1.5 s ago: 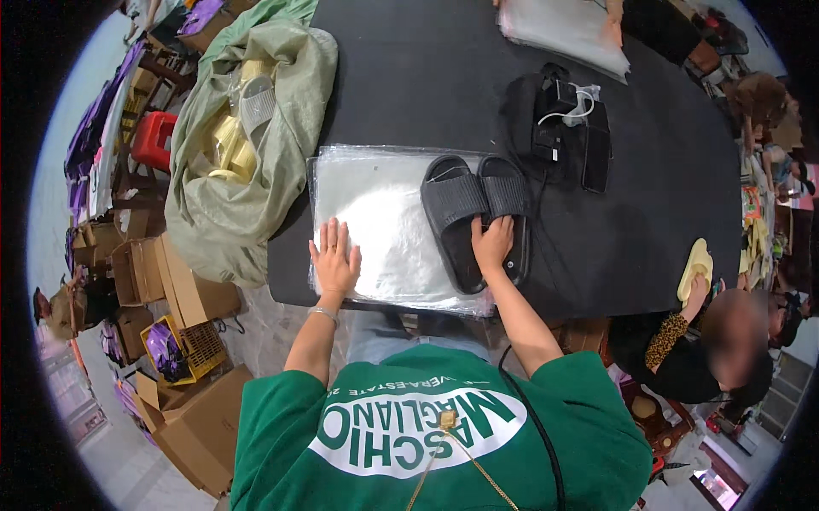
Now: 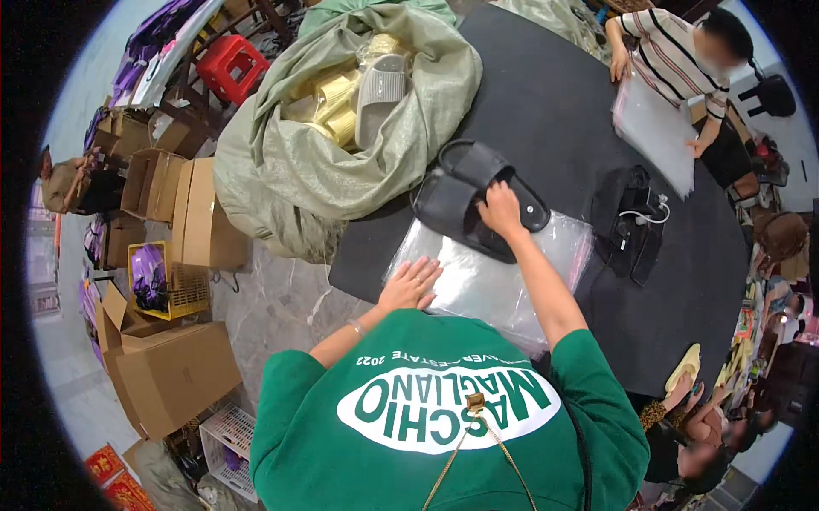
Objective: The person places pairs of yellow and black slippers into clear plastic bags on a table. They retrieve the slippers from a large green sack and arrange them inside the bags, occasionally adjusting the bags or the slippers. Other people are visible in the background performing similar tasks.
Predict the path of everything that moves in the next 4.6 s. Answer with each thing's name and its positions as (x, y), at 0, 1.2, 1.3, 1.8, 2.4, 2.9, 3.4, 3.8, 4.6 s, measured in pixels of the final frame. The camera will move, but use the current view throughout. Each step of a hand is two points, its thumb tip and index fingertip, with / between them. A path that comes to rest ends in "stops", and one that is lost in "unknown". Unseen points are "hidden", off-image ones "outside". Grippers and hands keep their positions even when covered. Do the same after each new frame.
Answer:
pair of black slippers: (479, 201) (496, 264) (497, 264) (497, 264) (496, 264) (547, 273) (542, 293) (532, 330) (532, 330)
stack of clear plastic bags: (486, 271) (486, 271) (486, 271) (491, 260) (492, 261) (493, 223) (443, 191) (448, 184) (443, 256)
left hand: (432, 296)/(439, 270) (425, 246)/(415, 216) (424, 245)/(414, 215) (428, 216)/(411, 195) (437, 210)/(434, 211) (416, 187)/(421, 178) (368, 160)/(366, 155) (342, 184)/(340, 176) (329, 212)/(331, 206)
right hand: (481, 204)/(488, 193) (512, 278)/(523, 265) (520, 278)/(530, 265) (561, 289)/(574, 292) (488, 269)/(509, 258) (558, 276)/(567, 268) (557, 297)/(558, 298) (529, 207)/(547, 187) (534, 251)/(523, 232)

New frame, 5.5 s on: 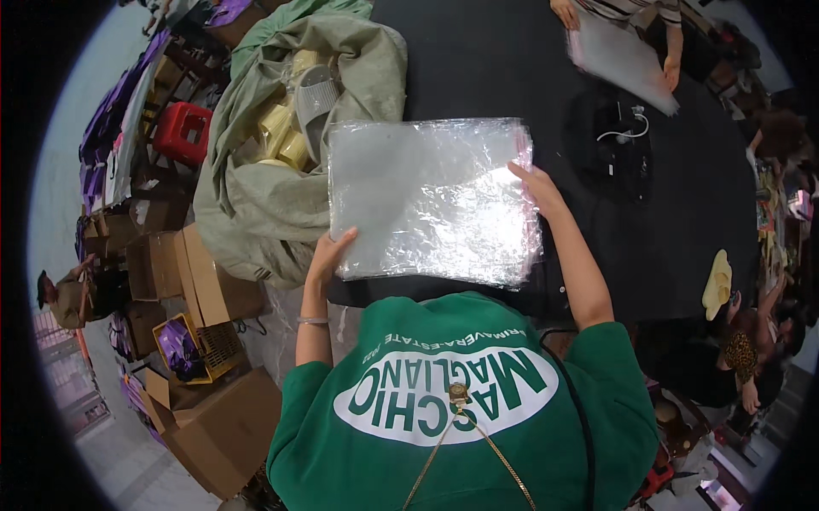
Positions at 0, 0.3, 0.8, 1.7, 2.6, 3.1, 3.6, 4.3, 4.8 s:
pair of black slippers: (543, 289) (543, 289) (543, 289) (543, 289) (559, 237) (611, 239) (661, 283) (441, 226) (512, 196)
stack of clear plastic bags: (433, 201) (425, 197) (430, 127) (441, 182) (415, 168) (408, 138) (458, 196) (480, 178) (436, 223)
left hand: (354, 230)/(355, 229) (346, 201)/(349, 200) (336, 195)/(326, 181) (364, 199)/(367, 202) (324, 195)/(331, 195) (301, 193)/(315, 181) (384, 228)/(386, 218) (374, 226)/(376, 220) (387, 238)/(389, 234)
right hand: (508, 165)/(506, 171) (497, 177)/(498, 175) (540, 136)/(548, 120) (533, 176)/(551, 160) (544, 236)/(551, 241) (591, 270)/(583, 261) (621, 282)/(615, 271) (426, 238)/(440, 226) (502, 189)/(516, 198)

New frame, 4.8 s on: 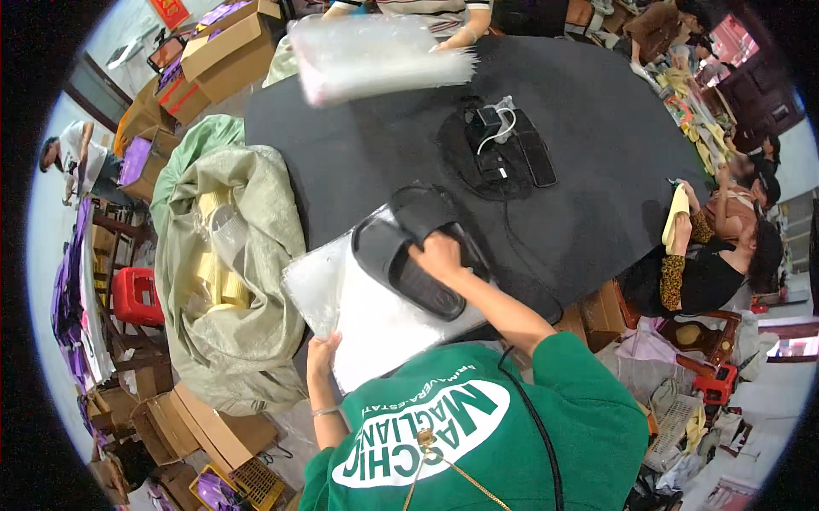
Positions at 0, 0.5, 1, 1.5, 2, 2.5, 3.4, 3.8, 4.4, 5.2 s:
pair of black slippers: (420, 250) (425, 266) (423, 268) (423, 268) (423, 267) (431, 264) (422, 268) (425, 263) (515, 198) (620, 269)
second stack of clear plastic bags: (381, 57) (381, 57) (381, 57) (381, 57) (381, 57) (357, 117) (348, 107) (302, 127) (234, 269) (367, 262)
left hand: (340, 334)/(340, 330) (337, 331)/(338, 329) (331, 323)/(337, 327) (330, 318)/(299, 311) (369, 155)/(373, 185) (362, 139)/(371, 154) (339, 119)/(336, 117) (252, 157)/(260, 150) (118, 307)/(127, 299) (312, 239)/(306, 234)
right hand: (410, 248)/(428, 248) (420, 269)/(435, 263) (424, 268)/(440, 260) (423, 267)/(438, 259) (423, 272)/(439, 261) (423, 275)/(441, 270) (418, 278)/(434, 273) (416, 267)/(433, 261) (535, 199)/(531, 198) (623, 264)/(620, 255)

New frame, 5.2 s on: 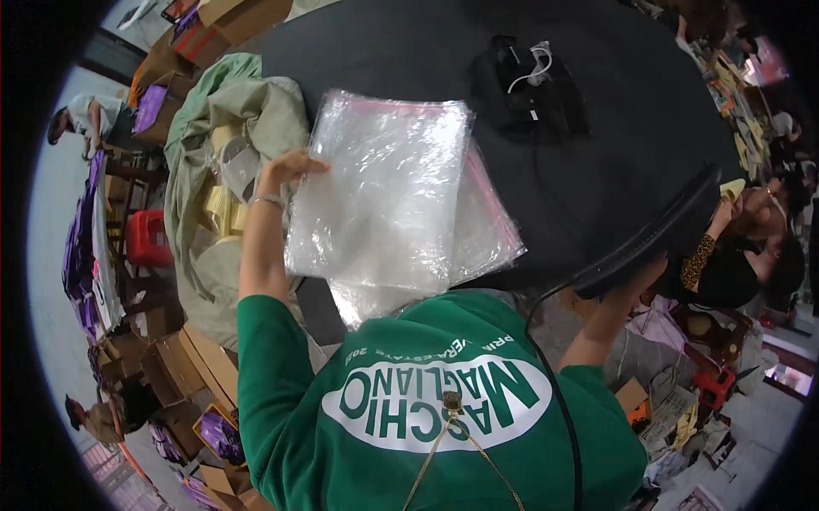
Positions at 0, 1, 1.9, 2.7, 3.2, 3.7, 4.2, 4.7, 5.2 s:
pair of black slippers: (650, 236) (641, 225) (380, 224) (428, 105) (391, 67) stops
second stack of clear plastic bags: (380, 192) (407, 222) (412, 203) (395, 224) (389, 221) (385, 226) (377, 230) (381, 230) (386, 226)
left hand: (325, 168)/(320, 163) (377, 166)/(384, 149) (351, 255)/(336, 237) (335, 243)/(305, 244) (336, 255)/(313, 253) (326, 270)/(321, 265) (329, 279)/(327, 280) (336, 280)/(331, 280) (329, 263)/(312, 260)
right hand: (654, 231)/(652, 221) (642, 219)/(644, 210) (371, 228)/(388, 223) (424, 96)/(443, 88) (342, 172)/(337, 154) (352, 194)/(349, 179) (361, 179)/(347, 168) (347, 192)/(342, 181) (405, 173)/(420, 133)

